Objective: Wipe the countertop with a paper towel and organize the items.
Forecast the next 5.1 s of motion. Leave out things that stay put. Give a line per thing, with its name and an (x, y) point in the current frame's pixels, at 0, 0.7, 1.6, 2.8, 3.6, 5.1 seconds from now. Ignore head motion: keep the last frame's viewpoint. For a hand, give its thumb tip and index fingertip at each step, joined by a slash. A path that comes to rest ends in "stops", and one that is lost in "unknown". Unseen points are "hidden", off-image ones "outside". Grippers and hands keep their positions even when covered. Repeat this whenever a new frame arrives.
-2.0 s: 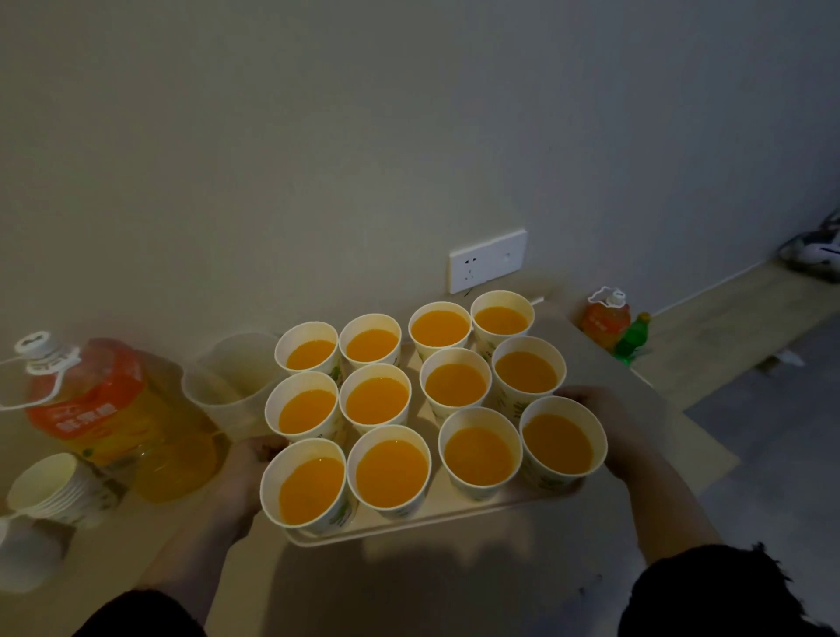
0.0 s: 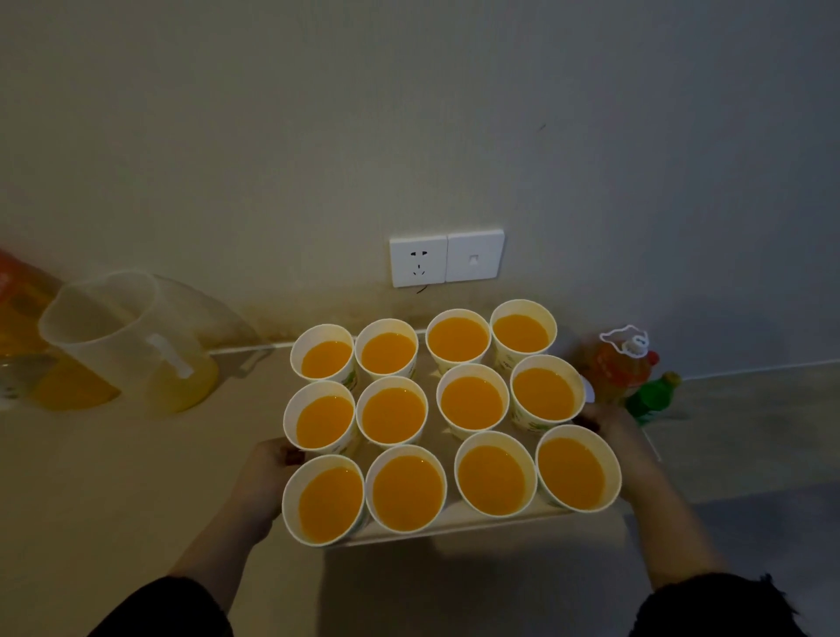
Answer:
tray of juice-filled paper cups: (440, 423) (433, 403) (439, 384) (440, 377) stops
left hand: (327, 464)/(328, 465) (349, 434)/(346, 435) (368, 405)/(357, 417) (366, 400)/(351, 401) (367, 400)/(355, 394) (319, 349)/(342, 398)
right hand: (557, 407)/(549, 418) (523, 393)/(522, 399) (518, 382)/(517, 382) (526, 373)/(521, 376) (526, 375)/(522, 382) (546, 339)/(522, 362)

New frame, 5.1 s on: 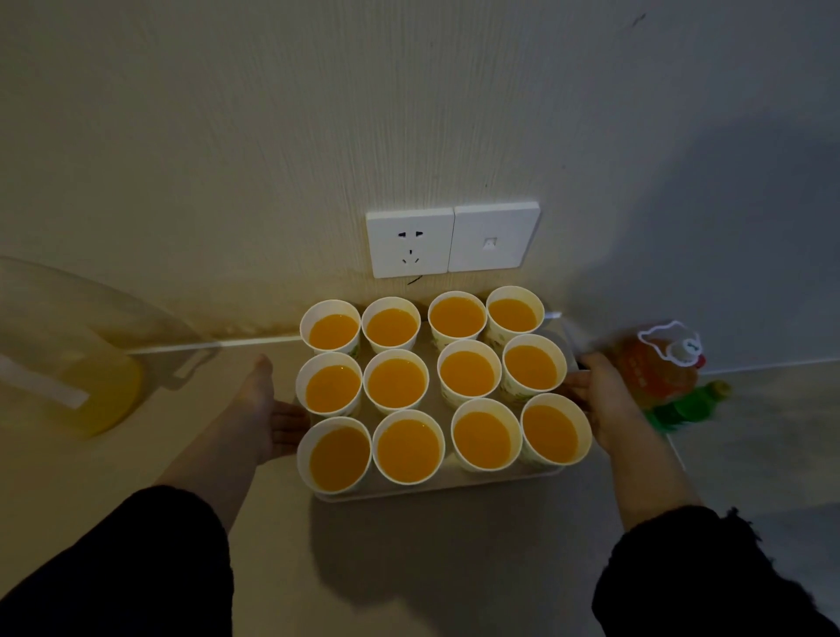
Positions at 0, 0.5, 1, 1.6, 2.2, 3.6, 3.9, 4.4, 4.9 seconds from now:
clear plastic measuring pitcher: (52, 355) (52, 355) (52, 355) (52, 355) (52, 355) (19, 363) outside (2, 352) outside
left hand: (273, 358)/(307, 419) (266, 360)/(294, 409) (241, 311)/(294, 303) (185, 391)/(224, 397) outside outside outside outside outside
right hand: (579, 351)/(544, 376) (575, 346)/(547, 373) (556, 286)/(534, 293) (467, 300)/(447, 296) (124, 399)/(87, 422) (15, 383)/outside outside (39, 356)/(10, 370) (0, 393)/outside

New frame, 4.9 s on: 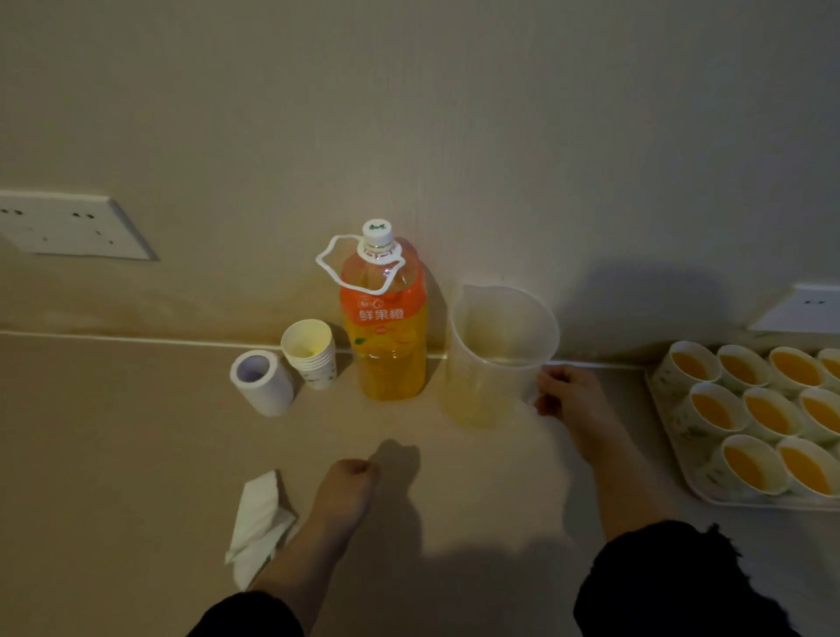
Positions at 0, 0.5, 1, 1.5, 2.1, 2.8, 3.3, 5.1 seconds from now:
clear plastic measuring pitcher: (496, 356) (496, 351) (496, 351) (496, 351) (496, 351) (501, 347) (503, 357) (527, 307)
white paper towel: (259, 527) (256, 525) (377, 454) (452, 460) (551, 451) (547, 447) (594, 439) hidden
left hand: (378, 467)/(383, 495) (308, 500)/(306, 504) (370, 431)/(380, 428) (446, 429)/(435, 410) (543, 404)/(556, 408) (560, 373)/(578, 379) (518, 397)/(536, 403) (502, 315)/(505, 340)
right hand: (538, 379)/(532, 381) (551, 360)/(549, 359) (433, 405)/(428, 418) (445, 435)/(442, 422) (570, 483)/(560, 462) (542, 485)/(537, 464) (568, 460)/(580, 436) (493, 413)/(494, 408)

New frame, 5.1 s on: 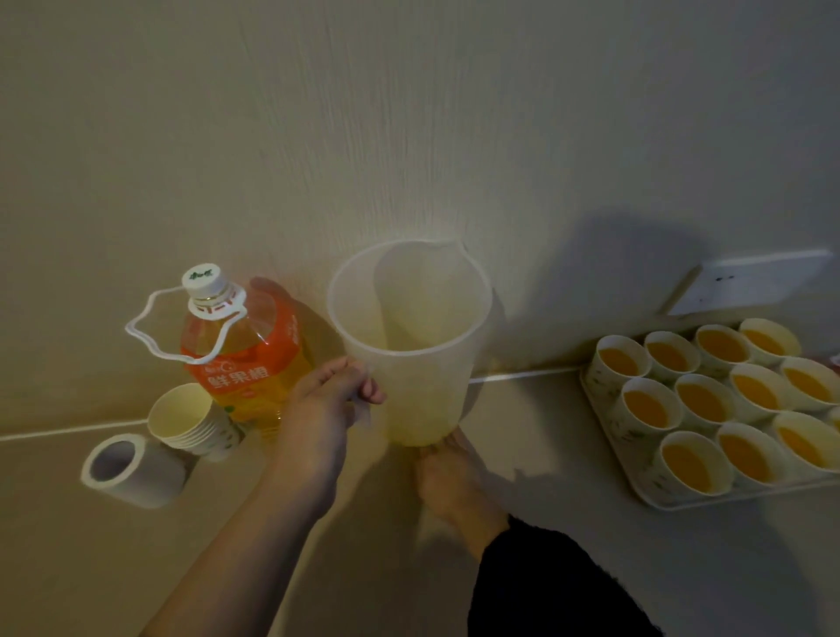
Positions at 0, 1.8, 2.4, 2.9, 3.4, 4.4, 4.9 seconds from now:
clear plastic measuring pitcher: (413, 339) (266, 487) (268, 474) (182, 473) (148, 475) (339, 475) (397, 416)
white paper towel: hidden (398, 493) (404, 506) (362, 503) (321, 501) (476, 542) (481, 560)
left hand: (374, 358)/(373, 394) (183, 553)/(169, 605) (187, 533)/(175, 583) (89, 536)/(70, 589) (46, 546)/(28, 595) (276, 522)/(274, 581) (404, 462)/(424, 486)
right hand: (420, 452)/(424, 444) (382, 534)/(379, 509) (399, 614)/(392, 576) unknown

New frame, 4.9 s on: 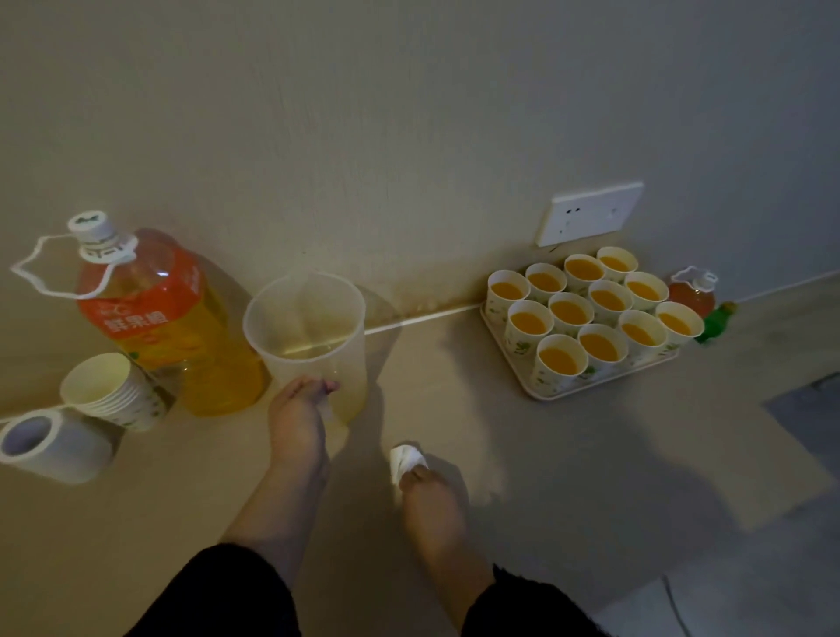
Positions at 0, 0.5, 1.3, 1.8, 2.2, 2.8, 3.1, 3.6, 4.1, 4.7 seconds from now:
clear plastic measuring pitcher: (312, 344) (319, 326) (332, 320) (339, 318) stops
white paper towel: (407, 464) (406, 462) (372, 468) (355, 477) (355, 479) (311, 534) (322, 480) (192, 503) (208, 610) (434, 521)
left hand: (323, 381)/(337, 388) (383, 337)/(391, 333) unknown
right hand: (394, 518)/(393, 520) (403, 500)/(404, 525) (380, 473)/(372, 466) (356, 475)/(356, 474) (353, 466)/(353, 485) (295, 631)/(291, 561) (300, 507)/(308, 460) (176, 551)/(166, 499) outside/(169, 611) (405, 536)/(412, 496)

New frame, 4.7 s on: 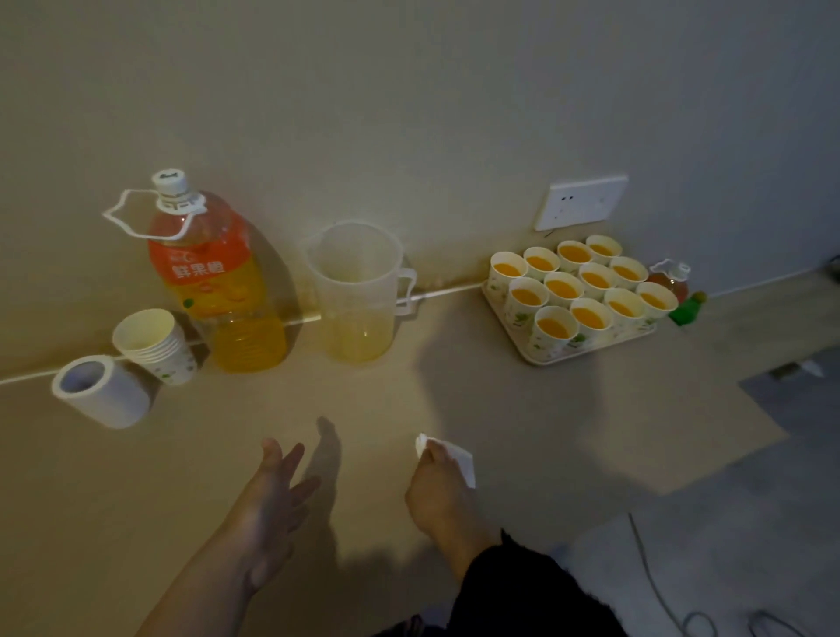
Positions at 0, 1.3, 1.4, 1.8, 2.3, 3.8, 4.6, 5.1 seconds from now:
white paper towel: (446, 460) (286, 335) (276, 282) (196, 176) (194, 201) (233, 258) (241, 266) (287, 223)
large orange juice bottle: (217, 278) (217, 278) (217, 278) (218, 281) (217, 284) (232, 311) (222, 317) (234, 313)
left hand: (266, 434)/(306, 440) (156, 203)/(43, 177) (174, 165)/(42, 118) (197, 188)/(113, 106) (197, 195)/(126, 125) (199, 249)/(201, 183) (215, 222)/(154, 181) (47, 108)/(118, 172)
right hand: (422, 470)/(426, 441) (296, 334)/(291, 319) (293, 277)/(290, 263) (223, 171)/(205, 163) (204, 187)/(198, 185) (248, 263)/(239, 260) (242, 259)/(218, 241) (301, 219)/(300, 221)

